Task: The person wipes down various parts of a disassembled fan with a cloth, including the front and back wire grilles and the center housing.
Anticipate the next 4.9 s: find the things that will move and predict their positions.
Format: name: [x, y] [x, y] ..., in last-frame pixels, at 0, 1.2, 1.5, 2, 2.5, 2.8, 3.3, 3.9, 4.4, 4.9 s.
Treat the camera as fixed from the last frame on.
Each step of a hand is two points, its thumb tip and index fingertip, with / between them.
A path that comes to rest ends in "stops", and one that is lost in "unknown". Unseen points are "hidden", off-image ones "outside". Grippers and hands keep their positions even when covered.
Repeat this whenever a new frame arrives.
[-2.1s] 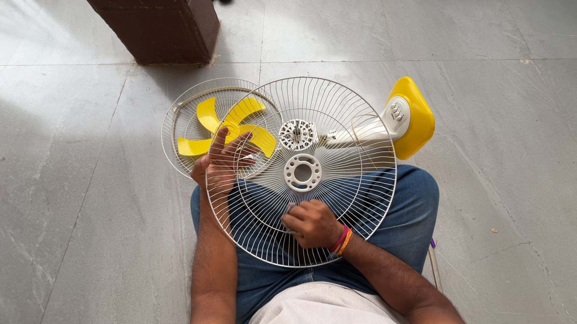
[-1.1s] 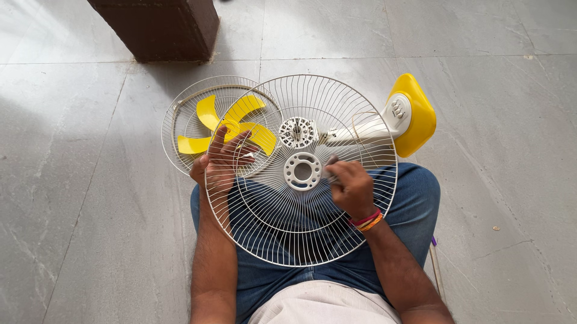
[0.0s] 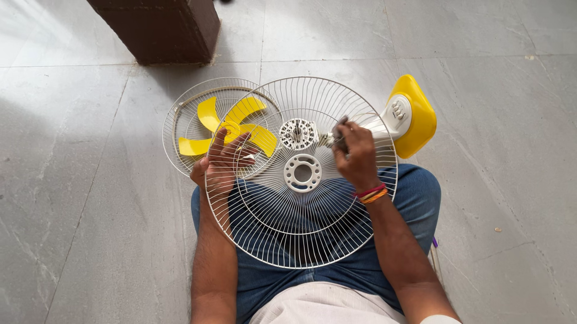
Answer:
small gray cloth: [340, 133] [349, 144] [325, 158] [340, 157] [352, 152] [329, 161] [299, 114] [386, 137] [384, 153] [474, 197]
left hand: [204, 158]/[226, 127] [204, 158]/[226, 128] [204, 159]/[225, 128] [204, 158]/[226, 127] [205, 158]/[226, 128] [205, 159]/[225, 127] [206, 160]/[226, 129] [207, 155]/[228, 125] [208, 154]/[221, 123] [211, 143]/[248, 138]
right hand: [337, 146]/[340, 128] [343, 156]/[346, 144] [328, 170]/[326, 159] [334, 166]/[336, 155] [344, 157]/[349, 148] [329, 171]/[328, 160] [304, 125]/[303, 119] [390, 138]/[388, 131] [395, 153]/[390, 144] [502, 179]/[485, 169]

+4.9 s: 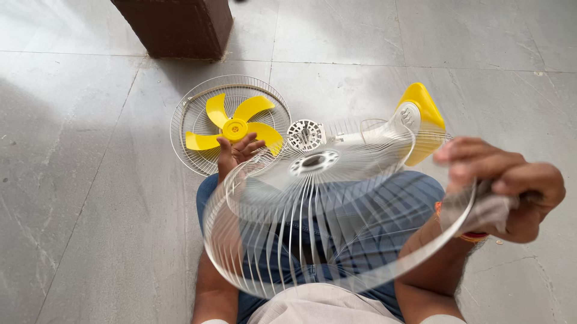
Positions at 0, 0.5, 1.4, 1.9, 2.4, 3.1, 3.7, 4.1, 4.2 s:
small gray cloth: [482, 209] [437, 161] [341, 165] [319, 170] [348, 170] [348, 169] [347, 170] [360, 162] [353, 164]
left hand: [220, 138]/[256, 136] [238, 140]/[250, 133] [232, 147]/[238, 139] [235, 143]/[239, 139] stops
right hand: [511, 193]/[495, 182] [453, 157]/[440, 147] [345, 176]/[344, 162] [326, 178]/[321, 165] [355, 177]/[352, 171] [357, 175]/[354, 168] [356, 176]/[352, 169] [365, 172]/[363, 160] [358, 175]/[354, 163]

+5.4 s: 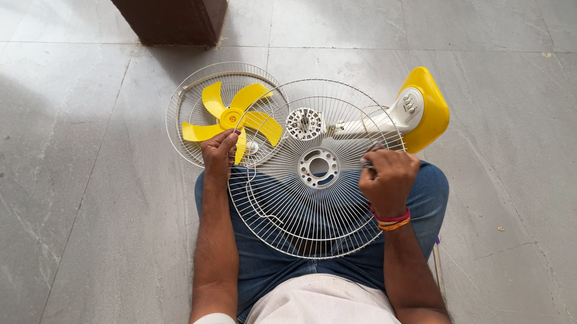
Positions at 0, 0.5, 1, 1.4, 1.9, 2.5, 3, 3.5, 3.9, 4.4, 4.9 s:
small gray cloth: [371, 155] [381, 170] [362, 168] [355, 176] [359, 181] [391, 176] [416, 158] [410, 159] [400, 166] [402, 171] [412, 167]
right hand: [371, 164]/[367, 156] [388, 179]/[380, 170] [362, 183]/[357, 175] [352, 193]/[345, 185] [355, 194]/[347, 187] [400, 186]/[397, 177] [425, 162]/[423, 148] [414, 161]/[412, 151] [405, 169]/[400, 158] [402, 169]/[401, 160] [415, 172]/[410, 162]

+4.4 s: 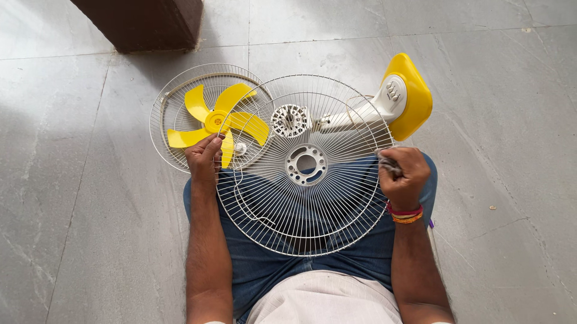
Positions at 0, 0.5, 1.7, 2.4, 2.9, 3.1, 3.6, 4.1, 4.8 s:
small gray cloth: [389, 164] [399, 158] [390, 166] [385, 168] [385, 172] [393, 175] [392, 174] [336, 162] [332, 150]
right hand: [388, 161]/[387, 152] [403, 163]/[397, 154] [399, 172]/[394, 164] [392, 172]/[388, 163] [388, 174]/[389, 166] [393, 177]/[392, 170] [388, 178]/[391, 169] [336, 163]/[338, 154] [332, 149]/[332, 142]

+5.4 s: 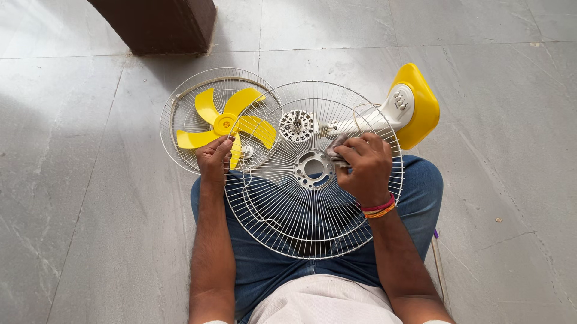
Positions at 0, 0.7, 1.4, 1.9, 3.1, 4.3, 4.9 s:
small gray cloth: [336, 151] [344, 142] [352, 132] [360, 133] [358, 135] [328, 152] [333, 148]
right hand: [342, 159]/[342, 146] [350, 153]/[343, 142] [359, 148]/[351, 135] [359, 147]/[353, 136] [362, 149]/[355, 138] [338, 158]/[327, 152] [345, 157]/[333, 148]

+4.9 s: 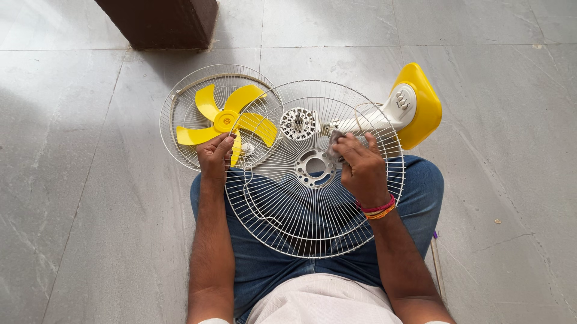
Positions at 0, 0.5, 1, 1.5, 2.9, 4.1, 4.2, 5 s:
small gray cloth: [334, 146] [335, 145] [348, 140] [343, 149] [319, 137] [317, 140] [317, 134] [310, 134]
right hand: [346, 155]/[335, 145] [347, 153]/[336, 144] [358, 150]/[348, 142] [354, 153]/[345, 147] [324, 141]/[320, 135] [328, 142]/[321, 136] [329, 140]/[323, 133] [327, 141]/[318, 123]

